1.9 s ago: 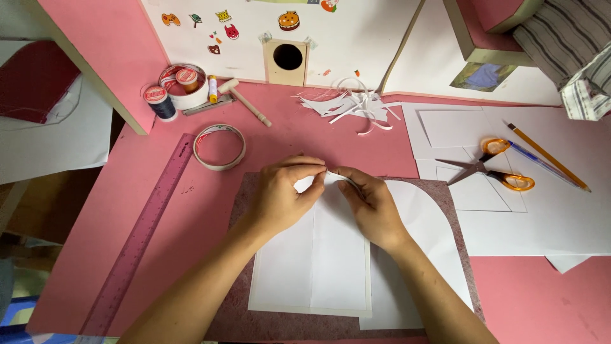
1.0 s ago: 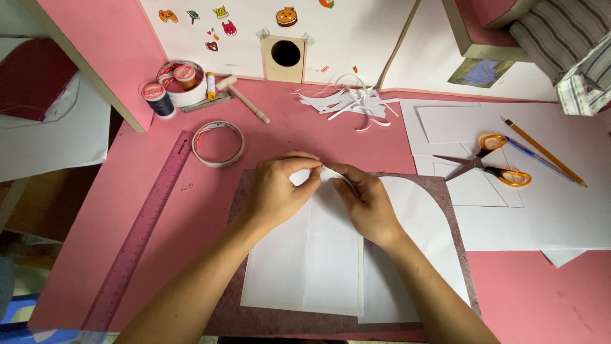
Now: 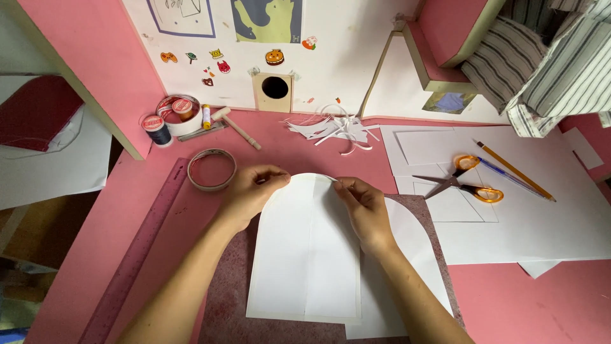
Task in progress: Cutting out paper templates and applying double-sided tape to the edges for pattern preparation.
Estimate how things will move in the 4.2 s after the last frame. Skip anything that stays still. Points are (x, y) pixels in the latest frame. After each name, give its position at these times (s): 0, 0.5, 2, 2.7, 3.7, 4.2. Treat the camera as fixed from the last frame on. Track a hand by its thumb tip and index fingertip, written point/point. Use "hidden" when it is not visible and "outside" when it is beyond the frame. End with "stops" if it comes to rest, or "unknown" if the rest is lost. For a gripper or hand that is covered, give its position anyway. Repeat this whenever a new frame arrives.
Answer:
arched white paper template with taped edges: (308, 245) (301, 237) (293, 251) (296, 252) (296, 243) (295, 237)
curled white tape backing strips: (262, 181) hidden hidden hidden (285, 184) (257, 179)
left hand: (291, 177)/(289, 177) (282, 171)/(281, 172) (305, 193)/(314, 194) (305, 192)/(307, 191) (292, 188)/(290, 189) (258, 164)/(252, 165)
right hand: (340, 186)/(331, 187) (352, 162)/(323, 175) (327, 202)/(319, 196) (326, 204)/(320, 192) (325, 201)/(322, 190) (331, 196)/(328, 187)

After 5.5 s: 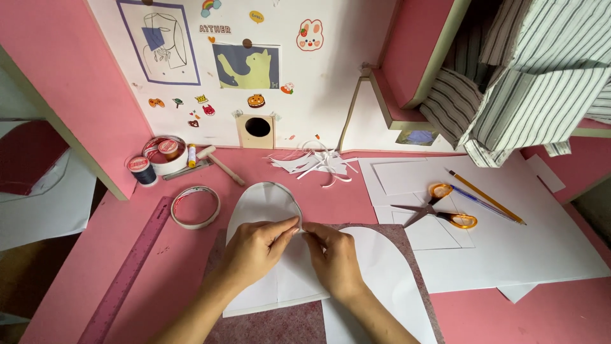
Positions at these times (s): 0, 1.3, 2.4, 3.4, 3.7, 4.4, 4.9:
arched white paper template with taped edges: (279, 260) (272, 263) (302, 226) (347, 179) (351, 179) (338, 177) (337, 178)
curled white tape backing strips: hidden (255, 200) hidden hidden hidden (263, 230) (260, 228)
left hand: (293, 233)/(297, 218) (257, 202)/(262, 205) (262, 201)/(241, 222) (288, 219)/(287, 205) (289, 220)/(292, 210) (285, 223)/(292, 213) (283, 221)/(290, 218)
right hand: (307, 235)/(301, 232) (307, 236)/(304, 227) (347, 208)/(351, 188) (314, 219)/(308, 214) (307, 223)/(299, 224) (307, 222)/(301, 238) (313, 221)/(302, 227)

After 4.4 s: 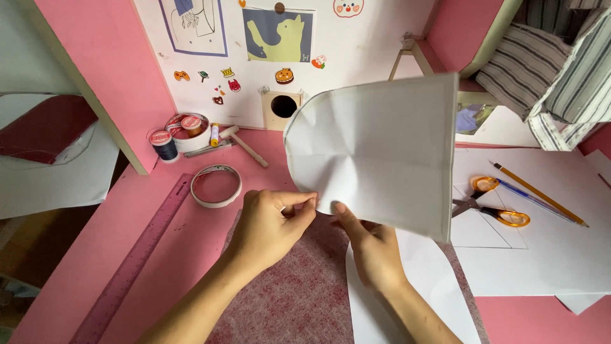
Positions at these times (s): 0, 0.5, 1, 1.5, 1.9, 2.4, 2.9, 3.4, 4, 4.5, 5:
arched white paper template with taped edges: (374, 155) (373, 156) (366, 157) (374, 155) (382, 149) (357, 149) (358, 149) (363, 139) (373, 150) (362, 144) (377, 153)
curled white tape backing strips: (285, 210) (283, 209) (278, 206) (271, 200) (275, 203) (280, 206) (285, 210) hidden hidden hidden hidden
left hand: (311, 203)/(319, 194) (309, 202)/(316, 199) (310, 201)/(316, 201) (310, 197)/(311, 187) (315, 203)/(324, 196) (314, 209)/(321, 212) (312, 208)/(316, 205) (319, 204)/(319, 215) (325, 208)/(313, 233) (318, 204)/(314, 212) (322, 207)/(325, 204)
right hand: (336, 206)/(327, 225) (342, 205)/(330, 212) (340, 209)/(327, 221) (346, 203)/(331, 208) (332, 215)/(334, 211) (312, 203)/(316, 224) (320, 209)/(322, 210) (338, 208)/(347, 198) (330, 212)/(344, 199) (330, 211)/(344, 192) (320, 210)/(326, 207)

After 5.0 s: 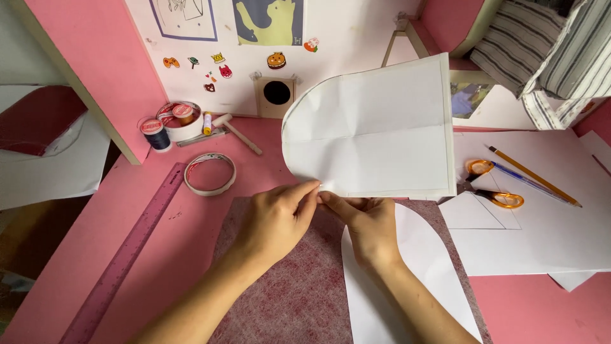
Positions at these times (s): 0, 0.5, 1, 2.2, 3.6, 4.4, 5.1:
arched white paper template with taped edges: (370, 134) (363, 134) (375, 137) (364, 140) (357, 141) stops
curled white tape backing strips: hidden hidden (240, 180) hidden (279, 192) (288, 200) (281, 199)
left hand: (316, 190)/(319, 187) (307, 190)/(309, 189) (233, 162)/(234, 168) (323, 190)/(324, 185) (311, 187)/(309, 185) (320, 190)/(320, 195) (310, 189)/(310, 179)
right hand: (314, 193)/(320, 190) (308, 192)/(311, 200) (324, 195)/(329, 194) (328, 182)/(326, 187) (329, 186)/(326, 193) (322, 199)/(332, 191) (326, 192)/(331, 187)

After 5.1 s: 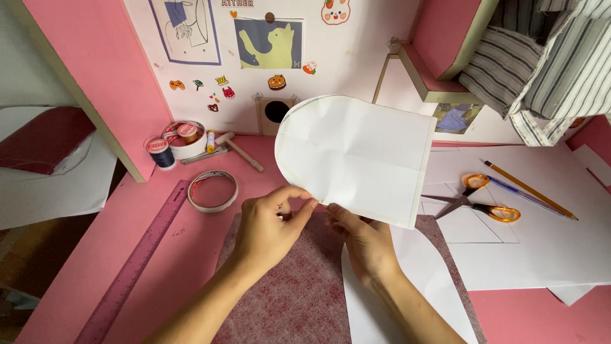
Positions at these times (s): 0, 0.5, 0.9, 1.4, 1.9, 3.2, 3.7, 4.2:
arched white paper template with taped edges: (353, 158) (359, 164) (356, 168) (368, 164) (367, 157) (300, 141) (344, 172) (341, 169)
curled white tape backing strips: (282, 216) (292, 219) (292, 219) (224, 183) (261, 210) hidden (274, 211) (293, 225)
left hand: (310, 205)/(309, 196) (312, 210)/(317, 199) (308, 213)/(312, 206) (225, 166)/(226, 159) (272, 176)/(277, 183) (243, 161)/(241, 159) (309, 202)/(312, 193) (316, 213)/(320, 204)
right hand: (325, 208)/(330, 203) (326, 212)/(325, 211) (320, 212)/(319, 208) (334, 207)/(335, 207) (334, 205)/(336, 210) (346, 202)/(353, 203) (335, 208)/(340, 209) (336, 206)/(337, 210)

